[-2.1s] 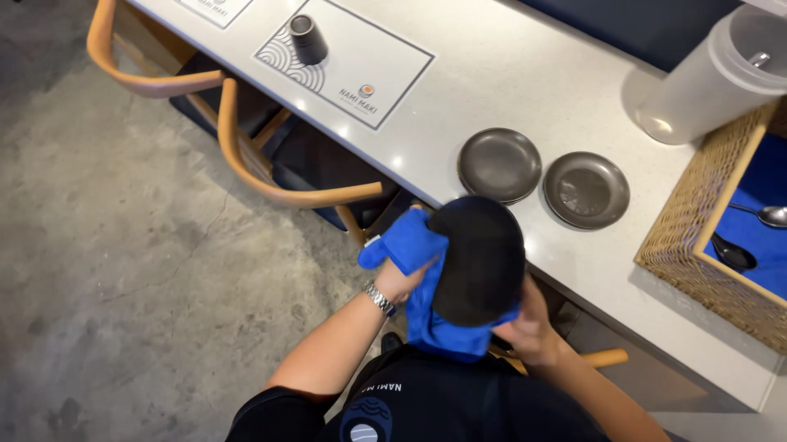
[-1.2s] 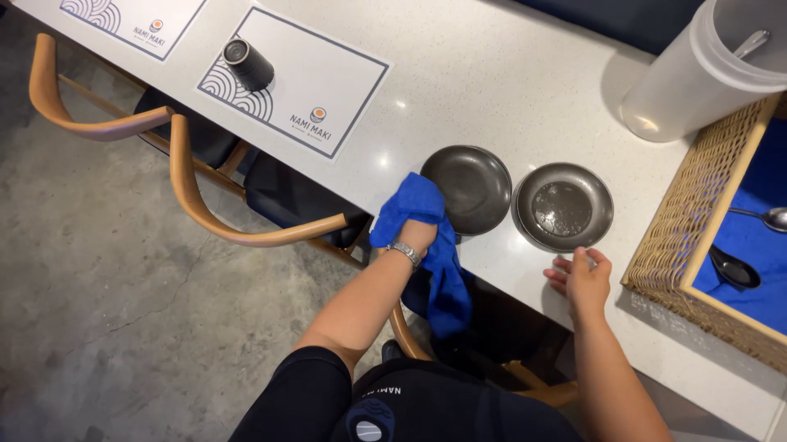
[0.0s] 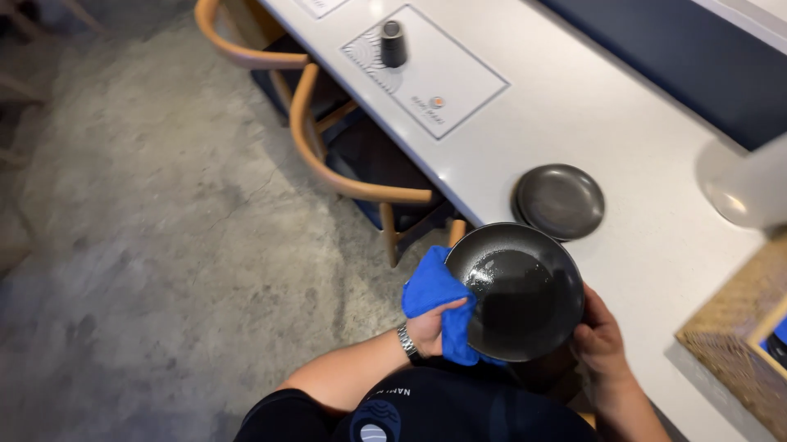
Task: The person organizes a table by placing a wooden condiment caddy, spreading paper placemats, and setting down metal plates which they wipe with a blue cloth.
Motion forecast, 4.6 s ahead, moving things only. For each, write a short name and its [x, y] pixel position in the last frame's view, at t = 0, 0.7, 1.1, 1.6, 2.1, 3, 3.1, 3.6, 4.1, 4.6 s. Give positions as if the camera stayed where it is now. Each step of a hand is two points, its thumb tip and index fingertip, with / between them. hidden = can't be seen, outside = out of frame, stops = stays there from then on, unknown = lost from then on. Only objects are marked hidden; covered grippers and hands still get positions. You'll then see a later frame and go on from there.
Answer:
blue cloth: [440, 301] [366, 294] [364, 309] [348, 308] [318, 293] [387, 230] [374, 246] [443, 259] [536, 313] [530, 302]
dark round plate: [513, 292] [297, 293] [336, 268] [313, 264] [293, 251] [429, 294] [436, 295] [483, 307] [551, 223] [553, 207]
left hand: [463, 297]/[485, 296] [291, 321]/[281, 281] [335, 293]/[333, 279] [300, 300]/[317, 275] [288, 289]/[297, 274] [370, 288]/[359, 278] [384, 278]/[376, 265] [446, 273]/[444, 262] [515, 226]/[516, 216] [524, 211]/[519, 200]
right hand: [573, 329]/[563, 281] [453, 256]/[450, 215] [333, 248]/[322, 236] [328, 241]/[322, 227] [324, 276]/[317, 263] [422, 258]/[400, 243] [411, 283]/[390, 272] [494, 278]/[473, 268] [603, 381]/[582, 365] [573, 386]/[559, 375]

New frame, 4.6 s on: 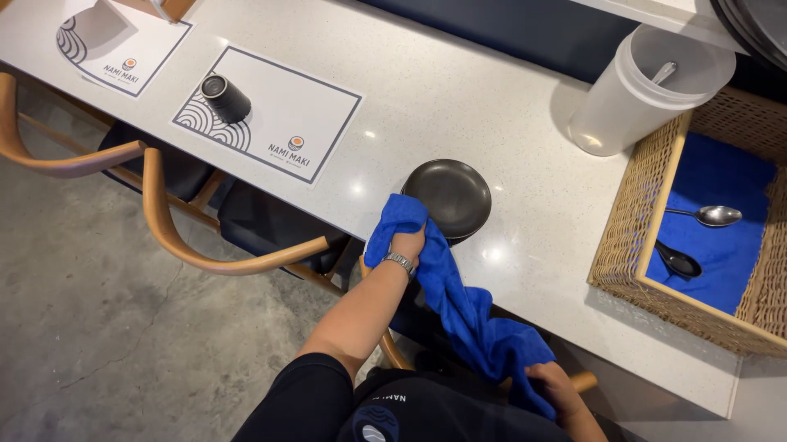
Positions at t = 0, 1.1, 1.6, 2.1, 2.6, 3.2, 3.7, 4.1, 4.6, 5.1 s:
blue cloth: [461, 301] [470, 343] [412, 373] [462, 360] [451, 384] outside outside outside outside outside
left hand: [422, 215]/[415, 204] [279, 438]/[345, 378] outside/[313, 412] [404, 345]/[405, 339] [426, 432]/[423, 420] outside outside outside outside outside
right hand: [526, 364]/[512, 357] [475, 278]/[449, 293] [472, 278]/[439, 286] [540, 334]/[513, 328] [482, 387]/[466, 391] outside outside outside outside outside

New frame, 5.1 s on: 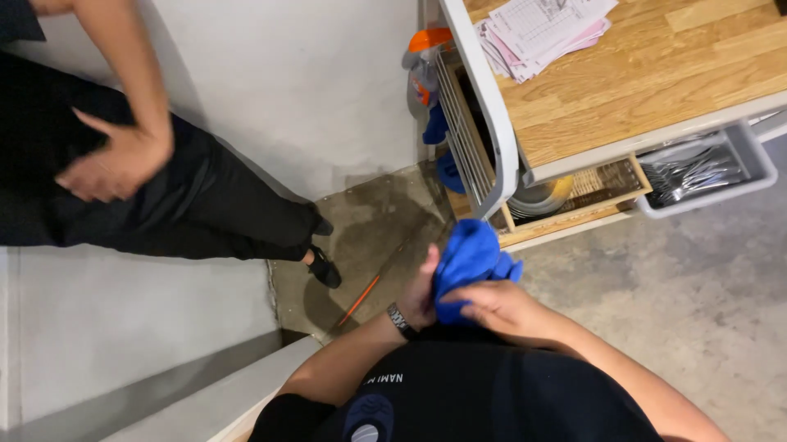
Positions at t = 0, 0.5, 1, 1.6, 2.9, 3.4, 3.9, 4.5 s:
blue cloth: [471, 264] [417, 227] [433, 147] [454, 150] hidden hidden hidden hidden
left hand: [439, 247]/[473, 255] [396, 216]/[408, 209] [426, 141]/[431, 134] [489, 167]/[484, 144] outside outside outside outside
right hand: [467, 306]/[451, 295] [440, 313]/[427, 282] [564, 352]/[572, 336] [594, 351]/[593, 337] [403, 416]/[388, 408] outside outside outside

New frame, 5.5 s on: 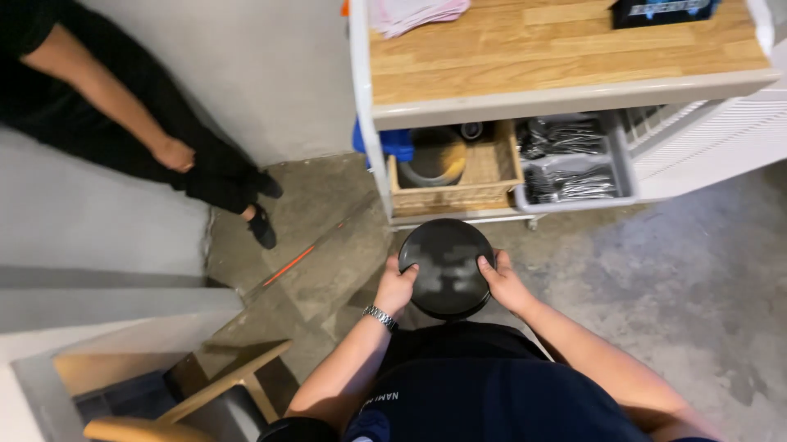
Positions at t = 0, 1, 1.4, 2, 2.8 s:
stack of dark plates: [446, 270] hidden hidden [491, 183] [492, 185]
left hand: [416, 264]/[407, 253] [456, 97]/[457, 105] [460, 83]/[458, 87] [465, 138]/[455, 137] [475, 165]/[467, 162]
right hand: [481, 259]/[484, 254] [497, 173]/[530, 146] [491, 186]/[525, 166] [492, 192]/[525, 169] [488, 215]/[519, 187]

